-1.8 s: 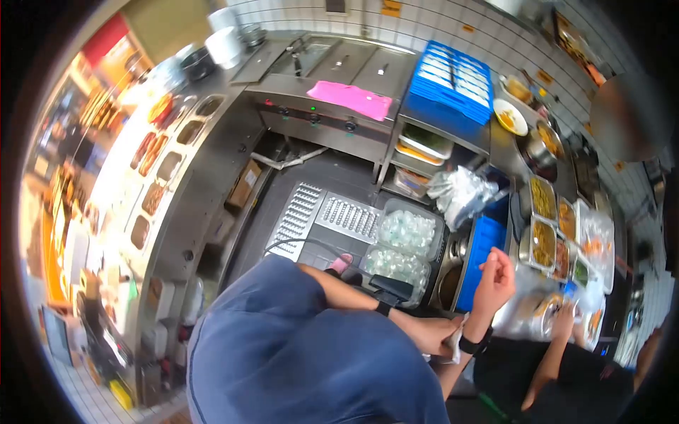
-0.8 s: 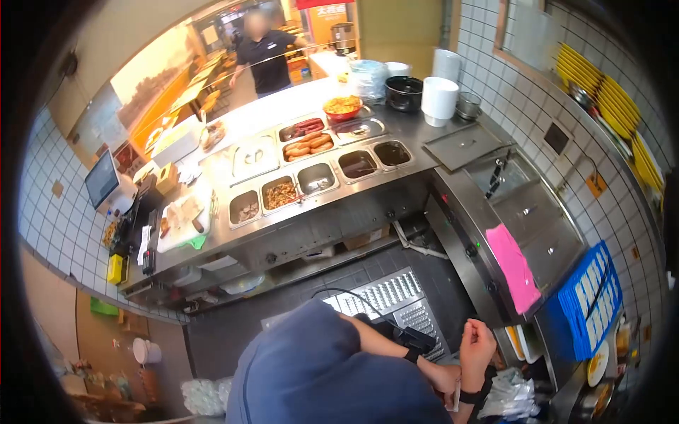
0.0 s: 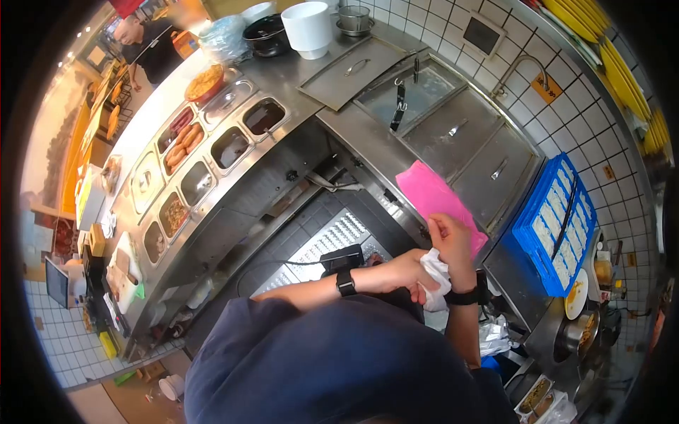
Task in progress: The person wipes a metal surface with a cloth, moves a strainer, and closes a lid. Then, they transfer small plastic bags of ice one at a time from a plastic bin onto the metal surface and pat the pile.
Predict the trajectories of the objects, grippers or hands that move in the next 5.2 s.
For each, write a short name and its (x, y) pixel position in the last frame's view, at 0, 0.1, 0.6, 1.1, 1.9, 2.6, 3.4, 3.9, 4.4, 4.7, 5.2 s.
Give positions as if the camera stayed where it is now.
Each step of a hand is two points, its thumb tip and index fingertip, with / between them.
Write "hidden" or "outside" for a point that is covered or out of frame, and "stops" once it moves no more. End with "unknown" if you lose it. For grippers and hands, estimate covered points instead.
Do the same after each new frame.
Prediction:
crumpled white wiping cloth: (435, 278) (446, 264) (458, 213) (371, 102) (378, 85) (375, 70) (314, 42) (347, 58) (350, 53) (343, 27) outside
black-handled mesh strainer: (414, 87) (414, 87) (414, 87) (414, 87) (411, 90) (411, 66) (384, 44) (397, 71) (407, 74) (388, 16) (356, 10)
black-handled mesh strainer with hook: (394, 111) (394, 111) (394, 111) (394, 111) (394, 111) (394, 111) (396, 97) (423, 37) (409, 62) (389, 9) (357, 2)
left hand: (438, 287)/(442, 278) (448, 273)/(451, 266) (458, 213)/(463, 217) (375, 82)/(379, 94) (390, 73)/(388, 79) (386, 57)/(385, 61) (327, 22)/(328, 27) (358, 40)/(359, 46) (361, 37)/(361, 42) (342, 9)/(345, 13) outside
right hand: (431, 222)/(433, 219) (448, 207)/(449, 204) (452, 167)/(452, 163) (452, 105)/(453, 104) (412, 61)/(416, 58) (431, 76)/(425, 64) (429, 76)/(430, 83) (470, 53)/(472, 49) (459, 81)/(466, 71) (474, 120)/(475, 117) (465, 161)/(466, 166)

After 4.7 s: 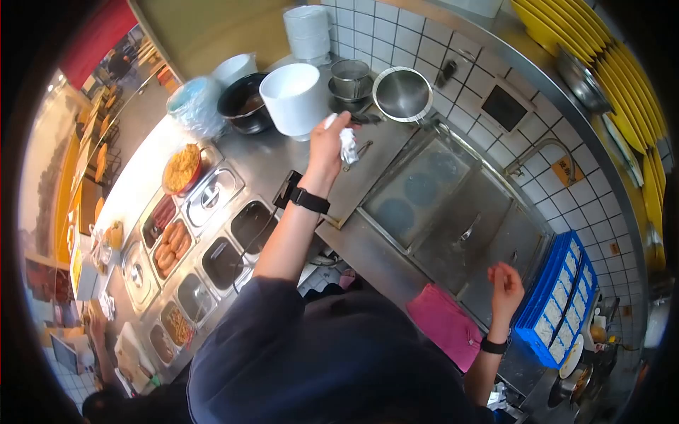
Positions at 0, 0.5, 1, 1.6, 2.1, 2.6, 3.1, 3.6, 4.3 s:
crumpled white wiping cloth: (348, 146) (340, 60) (353, 120) (400, 185) (412, 191) (448, 209) (459, 373) (417, 416) outside
black-handled mesh strainer: (401, 98) (352, 69) (346, 74) (346, 74) (346, 74) (346, 74) (346, 74) hidden hidden
black-handled mesh strainer with hook: (404, 91) (354, 59) (350, 64) (350, 64) (350, 64) (350, 64) (350, 64) hidden hidden
rectangular steel lid with handle: (363, 164) (363, 164) (363, 164) (408, 177) (423, 183) (434, 194) stops
left hand: (345, 114)/(349, 120) (332, 44)/(333, 47) (364, 100)/(354, 103) (412, 174)/(405, 171) (426, 181)/(420, 179) (459, 202)/(455, 192) (457, 381)/(466, 371) (421, 408)/(425, 411) outside
right hand: (498, 271)/(500, 263) (481, 307)/(480, 309) (475, 301)/(476, 300) (475, 330)/(478, 329) (461, 362)/(465, 359) (455, 360)/(459, 356) (450, 381)/(461, 378) outside outside

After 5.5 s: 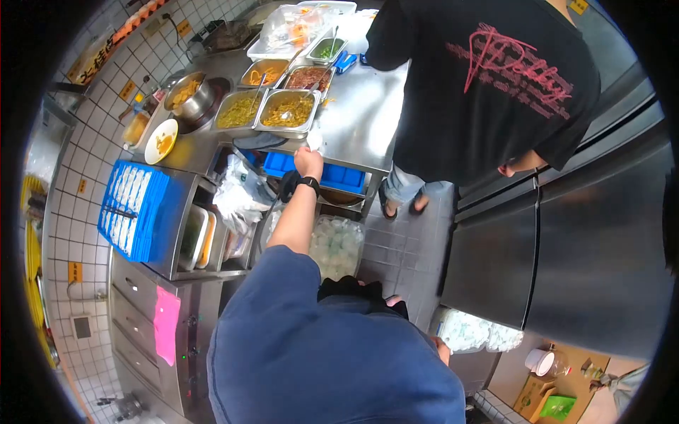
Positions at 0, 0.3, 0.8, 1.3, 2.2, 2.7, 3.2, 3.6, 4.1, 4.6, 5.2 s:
crumpled white wiping cloth: (315, 140) (319, 137) (312, 142) (321, 129) (326, 103) (327, 99) (331, 91) (339, 80) (371, 68) (415, 63) hidden
left hand: (312, 151)/(309, 151) (320, 145)/(319, 142) (312, 149)/(311, 150) (328, 135)/(323, 134) (337, 109)/(328, 105) (340, 103)/(332, 102) (343, 96)/(334, 92) (350, 89)/(343, 83) (376, 78)/(374, 71) (417, 66)/(415, 61) (450, 54)/(447, 53)
right hand: (428, 342)/(431, 340) (448, 313)/(450, 309) (495, 242)/(495, 241) (488, 183)/(488, 182) (466, 118)/(466, 121) (467, 107)/(468, 111) (472, 111)/(472, 113) (474, 119)/(472, 121) (479, 119)/(479, 119) (488, 108)/(488, 109) (487, 105)/(488, 108)

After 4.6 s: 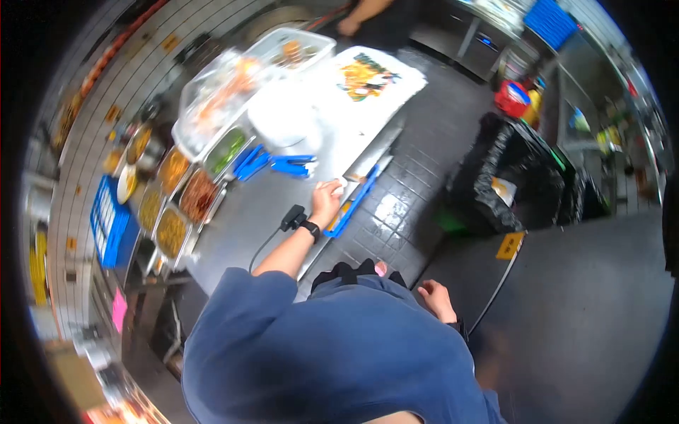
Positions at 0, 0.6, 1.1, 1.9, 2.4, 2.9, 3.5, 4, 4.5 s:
left hand: (340, 193)/(342, 184) (414, 180)/(415, 173) (342, 138)/(343, 136) (348, 106)/(322, 113) (348, 106)/(332, 121) (342, 113)/(332, 117) (354, 117)/(343, 128) (352, 101)/(339, 109) (343, 121)/(334, 125)
right hand: (421, 290)/(425, 285) (431, 278)/(436, 276) (418, 162)/(420, 153) (399, 69)/(399, 55) (388, 70)/(386, 51) (380, 74)/(380, 58) (377, 78)/(377, 62) (370, 33)/(366, 23) (340, 47)/(334, 51)

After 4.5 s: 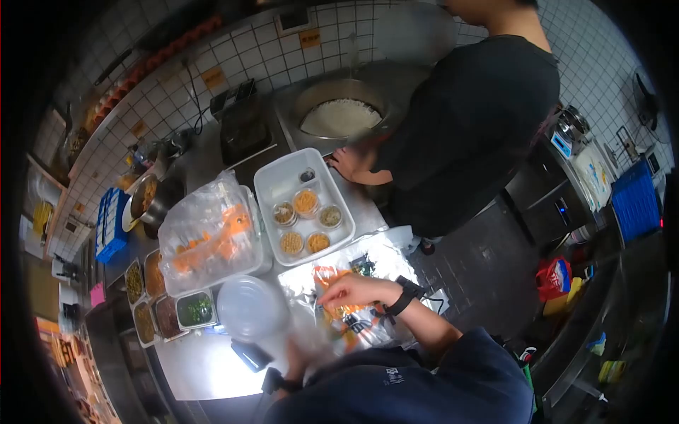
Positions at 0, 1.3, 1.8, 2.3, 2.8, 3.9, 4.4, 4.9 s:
left hand: (315, 339)/(307, 334) (340, 354)/(330, 327) (340, 355)/(331, 326) unknown
right hand: (329, 300)/(322, 295) (364, 322)/(363, 305) stops

